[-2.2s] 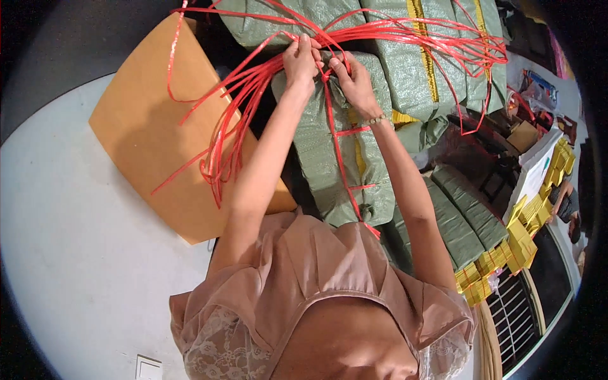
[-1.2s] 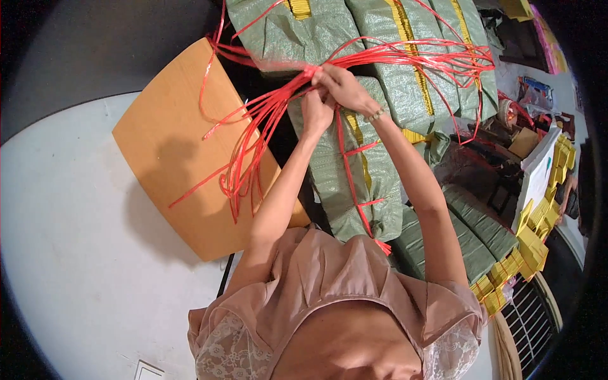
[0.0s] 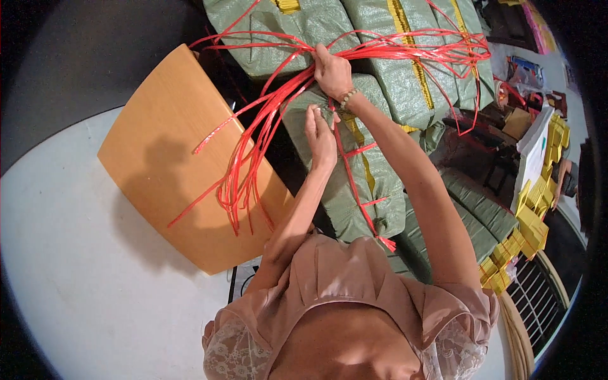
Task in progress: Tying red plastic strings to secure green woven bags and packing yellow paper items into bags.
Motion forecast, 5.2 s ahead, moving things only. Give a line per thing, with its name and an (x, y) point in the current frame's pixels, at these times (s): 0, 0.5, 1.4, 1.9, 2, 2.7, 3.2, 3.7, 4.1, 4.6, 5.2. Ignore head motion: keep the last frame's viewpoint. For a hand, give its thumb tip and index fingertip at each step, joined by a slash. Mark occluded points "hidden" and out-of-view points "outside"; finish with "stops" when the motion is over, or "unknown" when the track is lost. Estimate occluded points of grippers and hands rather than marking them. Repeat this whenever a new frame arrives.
red plastic tying string: (315, 53) (313, 53) (383, 90) (411, 164) (418, 170) (353, 88) (348, 81) (358, 91) (353, 88) (367, 113) (356, 126)
left hand: (317, 108)/(327, 113) (312, 106)/(322, 112) (327, 99)/(323, 100) (324, 91)/(324, 95) (324, 91)/(324, 95) (325, 105)/(323, 101) (341, 114)/(336, 108) (324, 108)/(320, 92) (327, 97)/(324, 95) (321, 103)/(322, 95) (324, 70)/(332, 80)
right hand: (314, 58)/(319, 57) (311, 56)/(316, 56) (407, 73)/(406, 77) (433, 166)/(433, 169) (428, 177)/(426, 178) (339, 92)/(347, 100) (339, 80)/(344, 84) (370, 96)/(358, 100) (355, 88)/(344, 93) (371, 105)/(353, 110) (359, 113)/(346, 131)

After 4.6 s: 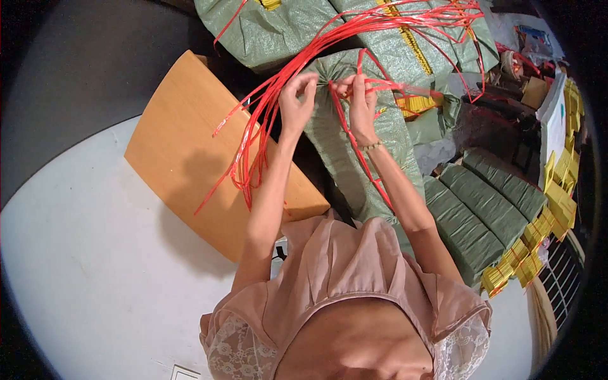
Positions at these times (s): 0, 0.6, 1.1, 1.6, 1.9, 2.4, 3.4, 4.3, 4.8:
green woven bag packed with yellow paper: (357, 141) (366, 143) (364, 142) (366, 148) (366, 147) (369, 148) (359, 140) stops
red plastic tying string: (359, 84) (350, 97) (351, 96) (329, 84) (321, 80) (314, 59) (352, 87) (354, 109) (357, 112)
left hand: (315, 82)/(317, 75) (318, 53)/(327, 61) (315, 62)/(318, 59) (315, 78)/(324, 81) (302, 62)/(313, 69) (301, 49)/(310, 56) (329, 92)/(327, 91) (324, 94)/(321, 92) (338, 97)/(325, 96)
right hand: (361, 75)/(345, 82) (351, 85)/(341, 104) (359, 89)/(350, 108) (334, 96)/(343, 90) (330, 98)/(337, 98) (325, 99)/(331, 103) (349, 83)/(338, 82) (347, 104)/(344, 117) (356, 103)/(351, 115)

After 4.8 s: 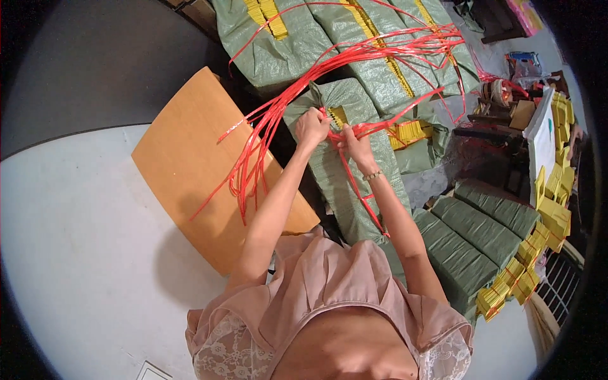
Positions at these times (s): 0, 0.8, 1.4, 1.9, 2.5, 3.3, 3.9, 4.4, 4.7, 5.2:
red plastic tying string: (347, 133) (343, 131) (344, 118) (336, 115) (334, 114) (332, 113) (327, 112) (338, 108) (333, 102) (337, 87)
left hand: (331, 120)/(320, 119) (327, 121)/(320, 121) (330, 117)/(323, 120) (326, 115)/(327, 117) (324, 122)/(326, 118) (325, 121)/(320, 117) (319, 120)/(311, 117) (326, 121)/(320, 114) (320, 113)/(317, 104) (316, 92)/(307, 91)
right hand: (346, 124)/(342, 135) (343, 126)/(339, 133) (341, 115)/(338, 121) (333, 108)/(331, 109) (331, 112)/(332, 111) (330, 110)/(327, 109) (326, 109)/(324, 108) (347, 94)/(346, 95) (346, 88)/(344, 89) (354, 76)/(353, 79)

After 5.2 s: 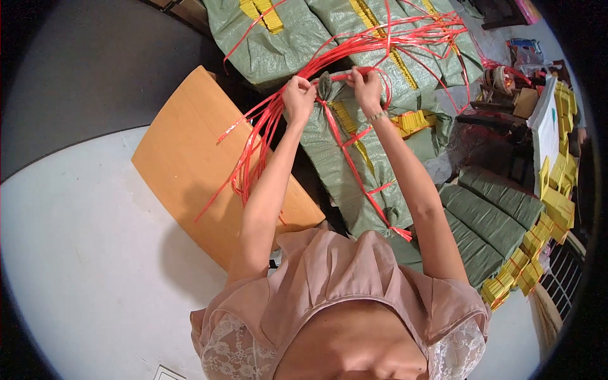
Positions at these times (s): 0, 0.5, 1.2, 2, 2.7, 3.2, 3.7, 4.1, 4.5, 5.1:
red plastic tying string: (338, 79) (350, 119) (352, 130) (344, 135) (342, 139) (340, 129) (337, 122) stops
left hand: (317, 85)/(308, 85) (326, 92)/(318, 93) (328, 121)/(333, 117) (331, 130)/(328, 124) (328, 131)/(331, 128) (332, 119)/(334, 119) (334, 122)/(335, 120) (333, 116)/(332, 109) stops
right hand: (356, 67)/(354, 70) (368, 129)/(366, 128) (365, 139)/(363, 138) (327, 130)/(325, 125) (328, 137)/(327, 135) (356, 114)/(352, 111) (340, 116)/(338, 110) (342, 119)/(337, 115) (344, 121)/(337, 116) (348, 117)/(348, 110)

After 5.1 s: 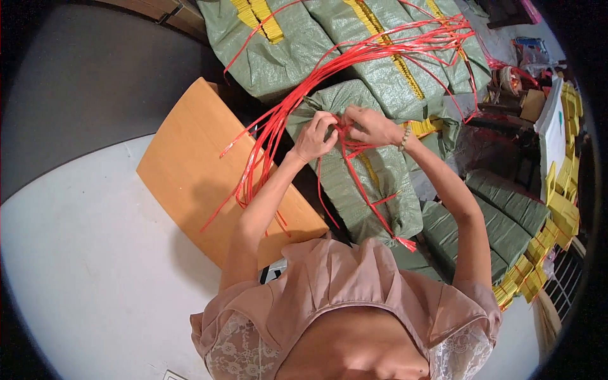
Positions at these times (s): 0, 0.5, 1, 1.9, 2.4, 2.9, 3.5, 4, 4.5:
red plastic tying string: (343, 132) (345, 125) (336, 111) (329, 91) (312, 98) (304, 109) (296, 97) (301, 104) (309, 89)
left hand: (335, 132)/(334, 121) (338, 128)/(336, 116) (335, 104)/(324, 97) (328, 94)/(331, 96) (300, 99)/(304, 93) (278, 94)/(292, 96) (285, 67)/(292, 72) (270, 74)/(282, 78) (295, 63)/(308, 69)
right hand: (351, 131)/(351, 123) (351, 108)/(349, 101) (326, 72)/(328, 72) (317, 67)/(322, 67) (292, 82)/(299, 81) (319, 115)/(319, 92) (317, 116)/(325, 108) (328, 110)/(333, 103) (319, 92)/(319, 85)

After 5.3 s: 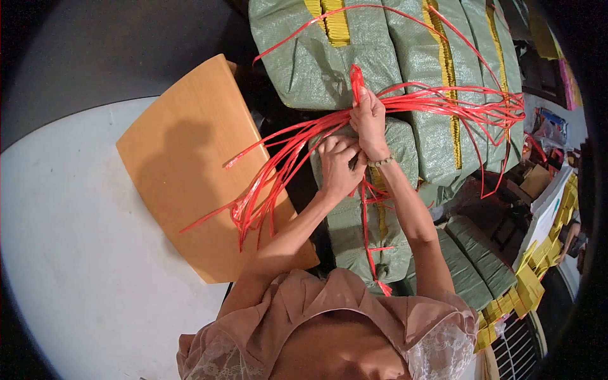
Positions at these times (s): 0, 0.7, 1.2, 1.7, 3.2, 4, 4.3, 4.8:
green woven bag packed with yellow paper: (367, 204) (367, 202) (366, 197) (367, 202) (371, 209) (373, 219) (372, 215) (371, 231)
red plastic tying string: (362, 123) (382, 139) (372, 122) (372, 125) (337, 120) (352, 139) (352, 139) (347, 162)
left hand: (363, 153)/(360, 145) (372, 156)/(368, 146) (372, 161)/(365, 149) (371, 149)/(364, 141) (333, 91)/(338, 96) (343, 200)/(344, 184) (351, 227)/(360, 220) (351, 235)/(350, 227)
right hand: (363, 88)/(355, 103) (388, 119)/(377, 130) (377, 94)/(368, 117) (371, 90)/(369, 116) (350, 159)/(372, 134) (381, 222)/(386, 218) (355, 230)/(364, 226) (359, 245)/(355, 236)

